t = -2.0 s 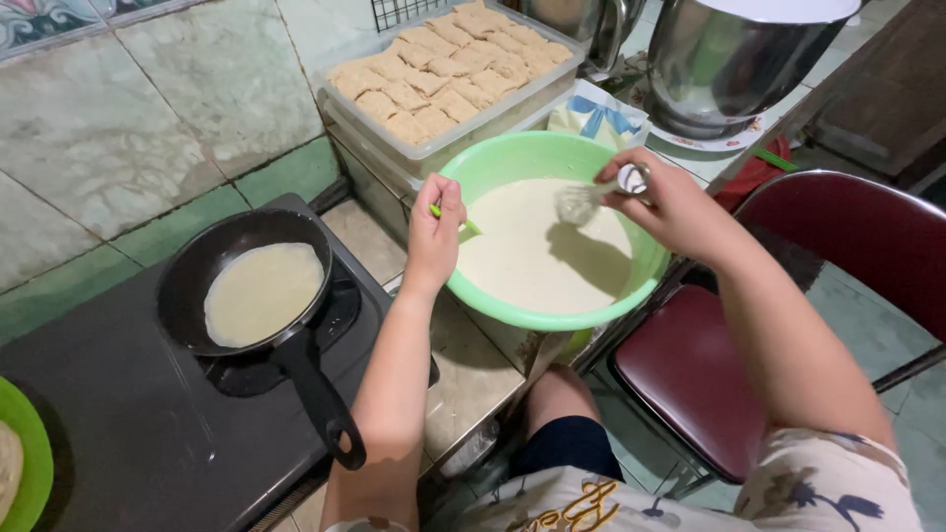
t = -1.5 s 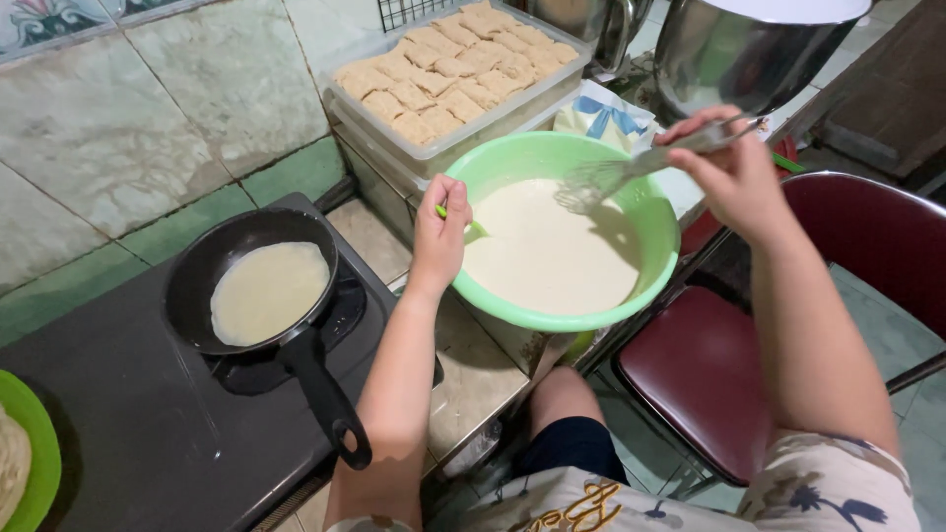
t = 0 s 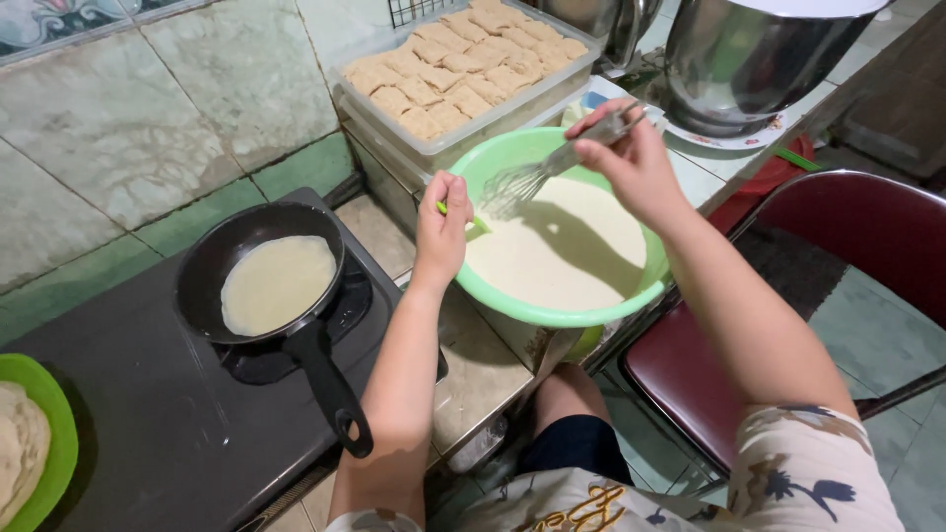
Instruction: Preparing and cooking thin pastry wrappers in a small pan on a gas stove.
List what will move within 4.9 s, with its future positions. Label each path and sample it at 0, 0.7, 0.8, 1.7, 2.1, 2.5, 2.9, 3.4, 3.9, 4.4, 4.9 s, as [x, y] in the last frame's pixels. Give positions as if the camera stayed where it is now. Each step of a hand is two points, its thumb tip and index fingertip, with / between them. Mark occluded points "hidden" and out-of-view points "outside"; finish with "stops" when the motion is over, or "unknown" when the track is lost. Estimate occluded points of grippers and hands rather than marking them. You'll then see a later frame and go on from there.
metal balloon whisk: [559, 161] [575, 147] [616, 145] [672, 181] [618, 211] [607, 215] [583, 198] [559, 205] [632, 213] [665, 199] [676, 209]
right hand: [578, 146]/[592, 122] [583, 136]/[599, 113] [634, 120]/[653, 101] [724, 134]/[741, 131] [668, 140]/[673, 143] [640, 143]/[644, 145] [621, 128]/[632, 128] [605, 134]/[618, 132] [669, 142]/[682, 138] [724, 132]/[740, 130] [726, 133]/[746, 126]

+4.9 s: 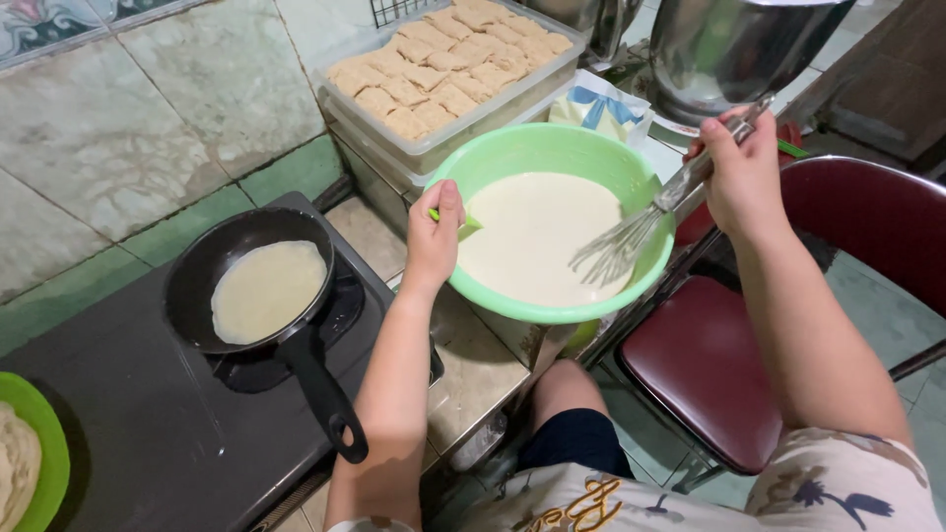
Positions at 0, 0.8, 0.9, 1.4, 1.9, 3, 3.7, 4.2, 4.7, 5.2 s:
metal balloon whisk: [665, 199] [648, 156] [628, 155] [618, 159] [590, 165] [661, 190] [676, 189] [675, 190] [676, 189] [666, 187]
green plastic ladle: [466, 223] [466, 223] [466, 223] [467, 224] [466, 222] [466, 222] [467, 224] [465, 223] [463, 221] [492, 241]
left hand: [451, 185]/[458, 214] [451, 185]/[458, 214] [452, 184]/[459, 213] [452, 187]/[459, 214] [452, 185]/[459, 214] [449, 185]/[455, 214] [448, 189]/[456, 219] [450, 188]/[457, 217] [452, 187]/[459, 213] [512, 229]/[506, 231]
right hand: [712, 123]/[731, 115] [683, 99]/[705, 96] [665, 102]/[691, 94] [659, 105]/[679, 101] [611, 126]/[633, 110] [716, 123]/[738, 117] [735, 124]/[760, 113] [731, 146]/[759, 129] [723, 151]/[764, 125] [636, 239]/[660, 196]

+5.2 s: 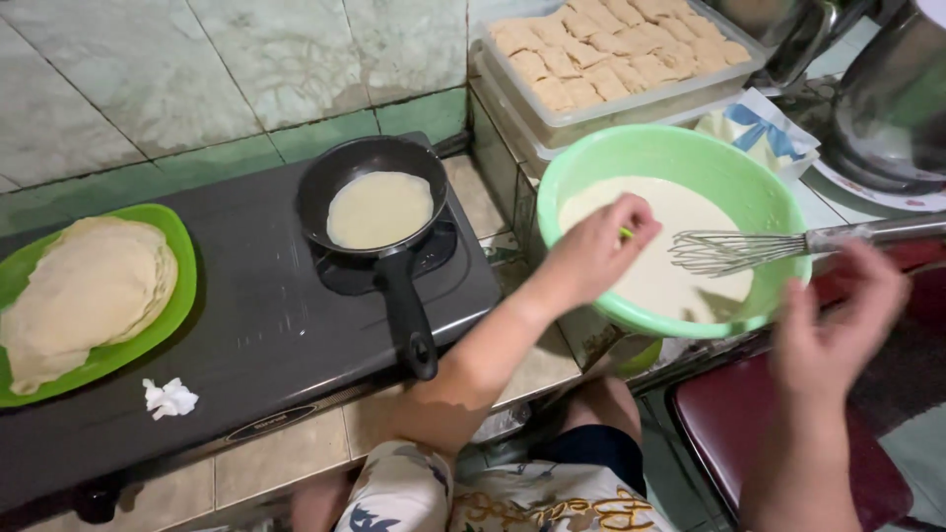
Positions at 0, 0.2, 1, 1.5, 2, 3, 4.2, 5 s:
green plastic ladle: [625, 232] [647, 266] [789, 293] [796, 279] [799, 270] stops
small black frying pan: [372, 197] [372, 197] [372, 197] [372, 197] [372, 197] [376, 174] [52, 220] outside
thin round pastry wrapper: [380, 210] [380, 210] [380, 210] [380, 210] [380, 210] [378, 188] [115, 255] [206, 247]
left hand: [657, 225]/[645, 226] [679, 264]/[669, 229] [710, 319]/[713, 311] [720, 341]/[726, 326] [382, 301]/[354, 268] [406, 265]/[403, 289] [36, 409]/[13, 400] [23, 332]/[10, 341]
right hand: [792, 280]/[842, 245] [659, 297]/[684, 242] [860, 278]/[875, 261] [876, 261]/[910, 252] [902, 309]/[890, 315] [402, 263]/[417, 283] [315, 279]/[289, 247] [455, 292]/[430, 248]

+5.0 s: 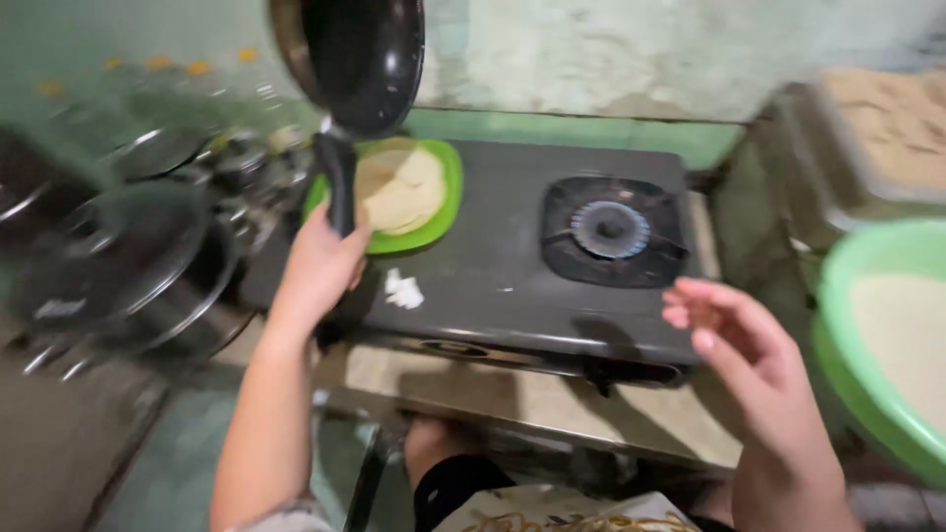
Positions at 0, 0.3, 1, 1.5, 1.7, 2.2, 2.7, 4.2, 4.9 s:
small black frying pan: [352, 52] [485, 87] [666, 206] [622, 236] [621, 247] [627, 253] [625, 253] [698, 248] [708, 261]
left hand: [368, 227]/[357, 229] [439, 304]/[442, 300] [550, 362]/[558, 355] [520, 373]/[530, 366] [519, 380]/[527, 374] [526, 383]/[535, 379] [526, 383]/[535, 377] [608, 362]/[613, 365] [618, 367]/[611, 366]
right hand: [704, 338]/[694, 289] outside outside outside outside outside outside outside outside

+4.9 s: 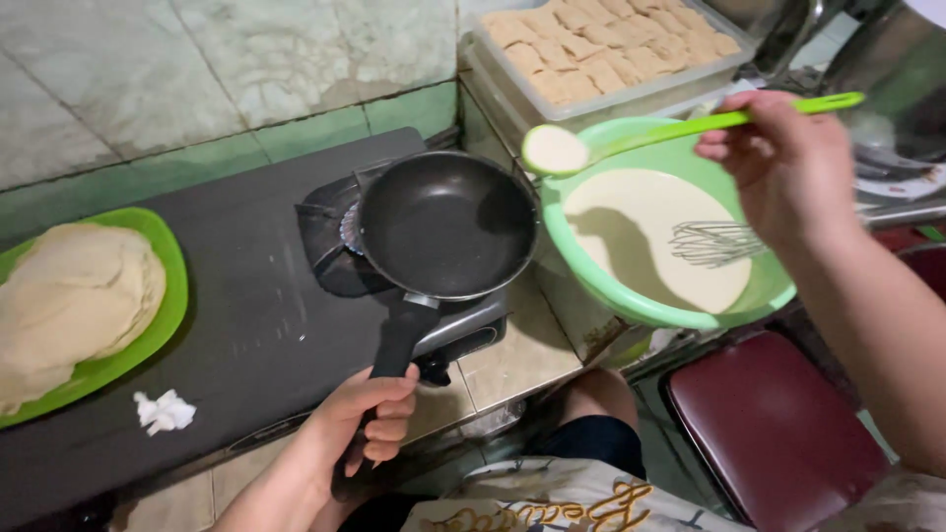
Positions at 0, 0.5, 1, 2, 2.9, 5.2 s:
green plastic ladle: [680, 129] [519, 193] [484, 201] [484, 177] [473, 202] [738, 184]
small black frying pan: [448, 226] [425, 227] [433, 238] [430, 205] [420, 207] [393, 200]
left hand: [402, 383]/[399, 382] [389, 390]/[392, 387] [389, 385]/[393, 384] [386, 386]/[391, 379] [391, 394]/[387, 389] [367, 333]/[367, 329]
right hand: [767, 100]/[735, 108] [547, 163]/[536, 173] [496, 206]/[493, 199] [510, 203]/[492, 188] [512, 236]/[486, 218] [810, 174]/[795, 162]

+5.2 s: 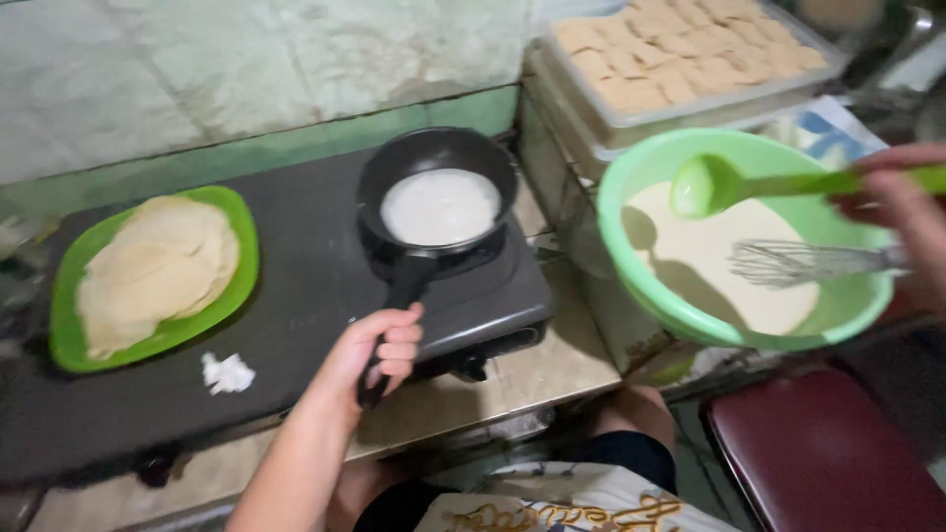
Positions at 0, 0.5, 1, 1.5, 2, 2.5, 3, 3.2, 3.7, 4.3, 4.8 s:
green plastic ladle: [798, 185] [724, 277] [718, 303] [712, 304] [707, 299] [707, 299] hidden hidden hidden hidden hidden
small black frying pan: [439, 191] [420, 193] [420, 185] [422, 184] [418, 176] [387, 194] stops
thin round pastry wrapper: [166, 259] [166, 259] [166, 259] [166, 259] [166, 259] [166, 259] [146, 265] [154, 277] [161, 260] [141, 226] [118, 225]
left hand: [408, 316]/[407, 312] [390, 307]/[394, 307] [402, 302]/[401, 302] [407, 302]/[410, 299] [391, 291]/[415, 294] [236, 339]/[228, 328] [75, 307]/[76, 299] [91, 304]/[92, 298] [123, 287]/[114, 288] [52, 242]/[45, 246] [17, 244]/[9, 244]
right hand: [880, 175]/[865, 163] [729, 318]/[722, 291] [729, 350]/[710, 307] [715, 352]/[709, 303] unknown

